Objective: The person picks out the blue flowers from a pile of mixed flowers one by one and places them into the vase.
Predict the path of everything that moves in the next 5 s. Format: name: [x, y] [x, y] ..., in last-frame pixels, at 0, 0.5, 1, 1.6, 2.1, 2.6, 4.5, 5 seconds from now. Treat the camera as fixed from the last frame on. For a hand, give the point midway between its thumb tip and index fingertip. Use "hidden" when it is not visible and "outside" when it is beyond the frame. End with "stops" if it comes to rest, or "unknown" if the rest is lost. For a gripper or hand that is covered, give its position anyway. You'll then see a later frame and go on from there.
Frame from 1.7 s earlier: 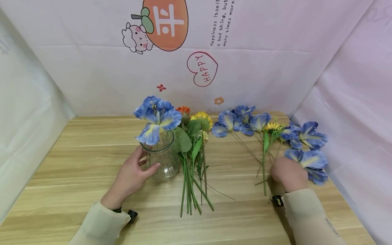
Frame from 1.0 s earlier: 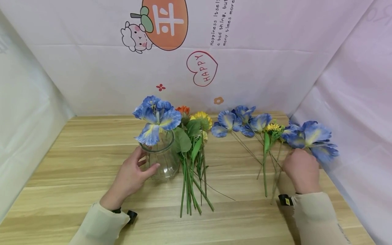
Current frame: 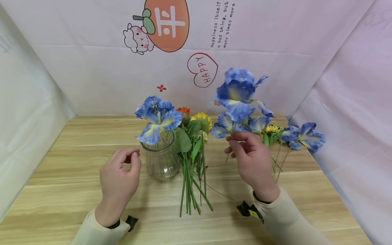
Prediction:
blue iris flower: [239, 95] [152, 124] [40, 91] [91, 101] [125, 120] [128, 127] stops
blue iris flower: [309, 137] [309, 137] [309, 137] [309, 137] [309, 137] [309, 137] [313, 138] [313, 118]
left hand: [143, 151] [176, 156] [111, 127] [134, 128] [140, 134] [155, 141] [165, 154] [164, 155]
right hand: [234, 138] [180, 162] [178, 162] [182, 162] [180, 156] [175, 156] [292, 178] unknown

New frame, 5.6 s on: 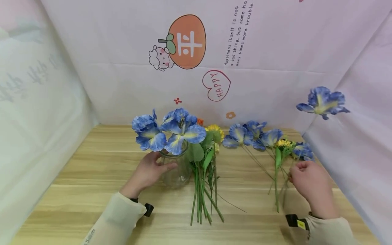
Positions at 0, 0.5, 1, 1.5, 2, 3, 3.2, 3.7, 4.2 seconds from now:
blue iris flower: [323, 103] [286, 84] [252, 63] [188, 70] [88, 56] [65, 51] [109, 86] [106, 117] [110, 108]
left hand: [177, 159] [176, 157] [171, 180] [189, 158] [160, 139] [142, 127] [158, 139] [154, 139] [162, 145]
right hand: [297, 170] [266, 156] [237, 152] [197, 173] [189, 164] [185, 172] [185, 172] [187, 164] [187, 161]

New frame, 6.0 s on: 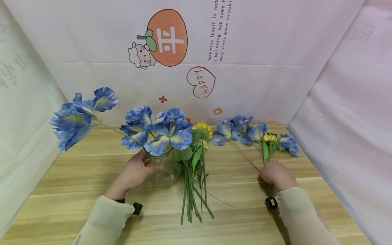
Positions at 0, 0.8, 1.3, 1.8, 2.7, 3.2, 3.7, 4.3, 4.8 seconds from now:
yellow sunflower: hidden [276, 130] [285, 107] [282, 102] [196, 119] [200, 130] stops

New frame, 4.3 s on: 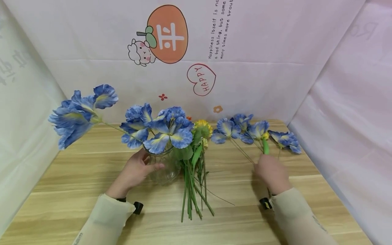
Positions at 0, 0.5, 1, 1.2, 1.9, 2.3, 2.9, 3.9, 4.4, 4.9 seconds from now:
blue iris flower: [286, 141] [286, 141] [286, 141] [286, 141] [286, 141] [286, 141] [286, 141] [287, 140] [283, 138] [280, 112]
yellow tulip: [266, 148] [266, 150] [273, 134] [276, 128] [218, 127] [201, 138] stops
right hand: [262, 169] [270, 177] unknown

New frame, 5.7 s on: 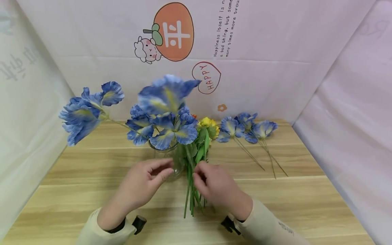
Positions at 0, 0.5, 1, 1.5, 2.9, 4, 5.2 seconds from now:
blue iris flower: [167, 95] [129, 111] [80, 92] [66, 99] [133, 129] [129, 130] [129, 130]
left hand: [177, 167] [167, 153] [147, 127] [146, 122] [150, 140] [167, 149] [167, 150]
right hand: [198, 177] [180, 176] [173, 146] [170, 142] [166, 146] [177, 154] [283, 169]

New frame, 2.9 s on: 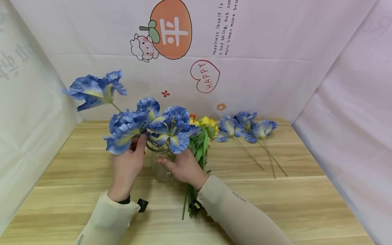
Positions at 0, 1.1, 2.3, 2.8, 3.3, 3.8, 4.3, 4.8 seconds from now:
blue iris flower: [263, 129] [263, 129] [263, 129] [259, 125] [258, 94] [237, 72] [185, 83] [144, 106]
left hand: [148, 141] [165, 150] [164, 151] [164, 150] [162, 150] [160, 172] [178, 158] [174, 150]
right hand: [164, 147] [175, 155] [283, 169] [278, 168] [261, 153] [235, 150] [201, 165] [183, 174]

